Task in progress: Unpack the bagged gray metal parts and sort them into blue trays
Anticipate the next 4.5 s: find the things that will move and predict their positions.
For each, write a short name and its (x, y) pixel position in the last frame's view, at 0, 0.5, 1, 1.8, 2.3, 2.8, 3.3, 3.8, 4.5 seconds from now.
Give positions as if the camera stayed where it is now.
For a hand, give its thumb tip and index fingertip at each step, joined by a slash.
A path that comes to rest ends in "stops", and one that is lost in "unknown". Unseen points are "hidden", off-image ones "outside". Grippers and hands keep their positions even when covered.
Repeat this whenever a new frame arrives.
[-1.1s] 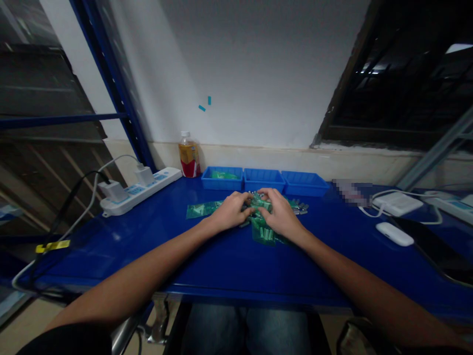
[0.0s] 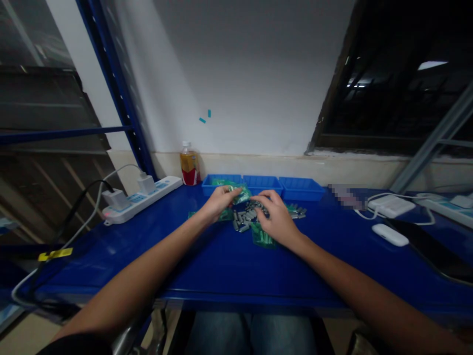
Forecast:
small green plastic bag: (240, 193) (224, 183) hidden hidden hidden hidden hidden hidden hidden
small green plastic bag: (225, 214) (225, 214) (228, 198) (241, 193) (224, 183) hidden hidden hidden hidden
small green plastic bag: (193, 215) (193, 215) (193, 215) (193, 215) (193, 215) (194, 219) (238, 208) (255, 195) hidden
left hand: (244, 188)/(238, 196) (220, 186)/(220, 185) (232, 201)/(230, 199) (238, 190)/(234, 195) (222, 188)/(218, 184) (205, 175)/(209, 181) (241, 199)/(242, 203) (249, 204)/(252, 203) (254, 212)/(256, 205)
right hand: (259, 209)/(250, 200) (252, 217)/(249, 214) (244, 205)/(246, 211) (250, 201)/(241, 199) (240, 210)/(237, 209) (192, 228)/(198, 218) (250, 204)/(235, 199) (257, 186)/(255, 199) (268, 193)/(265, 192)

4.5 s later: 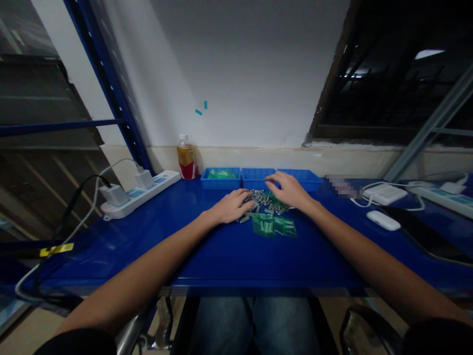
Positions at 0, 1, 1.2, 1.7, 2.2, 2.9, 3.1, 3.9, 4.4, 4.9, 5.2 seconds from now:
small gray metal part: hidden hidden hidden (243, 193) (266, 177) hidden hidden hidden hidden hidden hidden
small gray metal part: hidden hidden hidden hidden hidden hidden hidden (247, 190) (246, 187) (256, 179) hidden
left hand: (253, 203)/(255, 196) (231, 195)/(242, 193) (229, 199)/(236, 199) (241, 195)/(242, 196) (229, 196)/(235, 194) (228, 195)/(231, 192) (232, 195)/(230, 192) (247, 190)/(246, 187) (246, 187)/(246, 193) (240, 190)/(242, 193) (233, 201)/(234, 200)
right hand: (266, 184)/(263, 183) (259, 188)/(258, 195) (253, 195)/(252, 201) (253, 196)/(248, 189) (268, 178)/(268, 182) (299, 177)/(299, 178) (295, 177)/(295, 178) (249, 195)/(248, 195) (249, 192)/(247, 187) (259, 181)/(260, 181) (293, 176)/(295, 180)

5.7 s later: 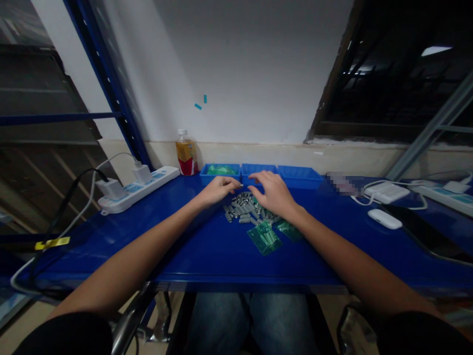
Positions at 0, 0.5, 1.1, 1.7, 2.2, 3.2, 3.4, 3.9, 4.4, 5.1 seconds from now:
small gray metal part: (242, 185) (246, 187) (289, 173) hidden hidden hidden hidden hidden hidden hidden
small gray metal part: hidden hidden hidden hidden hidden (245, 189) (246, 186) (246, 186) (290, 171) hidden
left hand: (238, 185)/(242, 190) (242, 187)/(244, 193) (229, 198)/(232, 201) (242, 193)/(240, 198) (232, 195)/(240, 192) (241, 190)/(243, 192) (243, 191)/(246, 187) (242, 189)/(243, 192) (238, 199)/(242, 198) (244, 193)/(247, 191)
right hand: (252, 186)/(250, 180) (250, 187)/(249, 187) (290, 173)/(292, 177) (243, 196)/(242, 194) (273, 172)/(270, 171) (246, 192)/(246, 191) (249, 186)/(250, 191) (247, 191)/(244, 188) (289, 170)/(290, 173) (248, 192)/(244, 190)

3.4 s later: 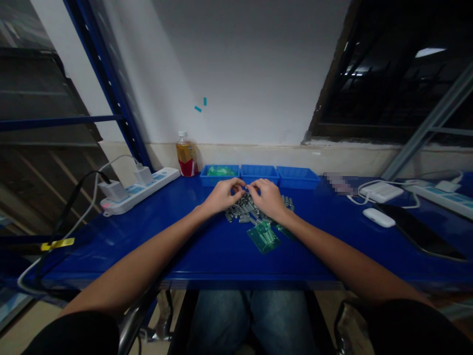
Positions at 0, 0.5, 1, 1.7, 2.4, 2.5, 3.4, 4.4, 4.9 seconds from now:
small gray metal part: (246, 186) (245, 187) (289, 172) hidden hidden hidden hidden hidden hidden
small gray metal part: hidden hidden hidden (244, 188) (254, 180) (282, 172) hidden hidden hidden
left hand: (243, 191)/(246, 188) (242, 190)/(243, 193) (237, 199)/(241, 198) (244, 193)/(247, 192) (240, 189)/(244, 188) (237, 198)/(242, 200) (239, 193)/(241, 196) (246, 189)/(246, 198) (238, 198)/(241, 196)
right hand: (248, 187)/(250, 192) (246, 192)/(244, 189) (288, 171)/(289, 174) (247, 192)/(244, 191) (257, 181)/(258, 182) (281, 173)/(282, 175) (243, 195)/(241, 190) (248, 190)/(245, 190) (286, 174)/(288, 178)

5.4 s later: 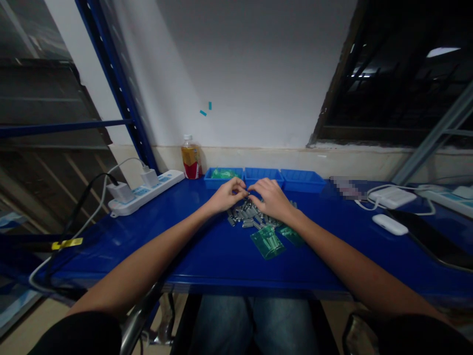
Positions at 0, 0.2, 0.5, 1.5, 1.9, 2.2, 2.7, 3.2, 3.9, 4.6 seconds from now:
left hand: (247, 194)/(245, 190) (245, 193)/(248, 189) (242, 202)/(245, 201) (242, 200)/(245, 198) (243, 201)/(246, 199) (244, 200)/(246, 198) (248, 192)/(249, 192) (248, 199)/(250, 198) (247, 190)/(247, 189) (246, 190)/(243, 191)
right hand: (251, 198)/(250, 193) (255, 191)/(256, 192) (284, 176)/(286, 180) (285, 179)/(285, 177) (291, 176)/(290, 174) (287, 177)/(285, 176) (251, 194)/(250, 194) (294, 177)/(294, 179) (253, 190)/(252, 189) (253, 186)/(250, 182)

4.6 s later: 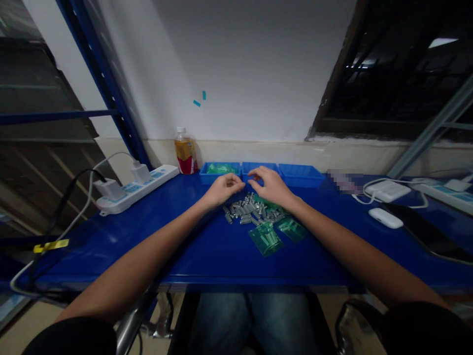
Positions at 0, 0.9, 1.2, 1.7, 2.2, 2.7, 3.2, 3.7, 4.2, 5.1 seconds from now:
small gray metal part: (248, 177) (271, 168) hidden hidden hidden hidden hidden hidden hidden hidden
left hand: (244, 186)/(240, 187) (241, 197)/(245, 197) (237, 195)/(238, 195) (244, 191)/(242, 183) (245, 195)/(250, 192) (243, 187)/(244, 186) (251, 185)/(254, 183) (250, 189)/(251, 189) (254, 191)/(251, 185) (241, 190)/(245, 191)
right hand: (250, 181)/(247, 177) (271, 167)/(274, 171) (292, 169)/(293, 170) (250, 190)/(247, 190) (280, 166)/(281, 170) (286, 170)/(286, 172) (260, 181)/(261, 182) (287, 171)/(289, 173) (256, 191)/(253, 191) (259, 185)/(259, 182)

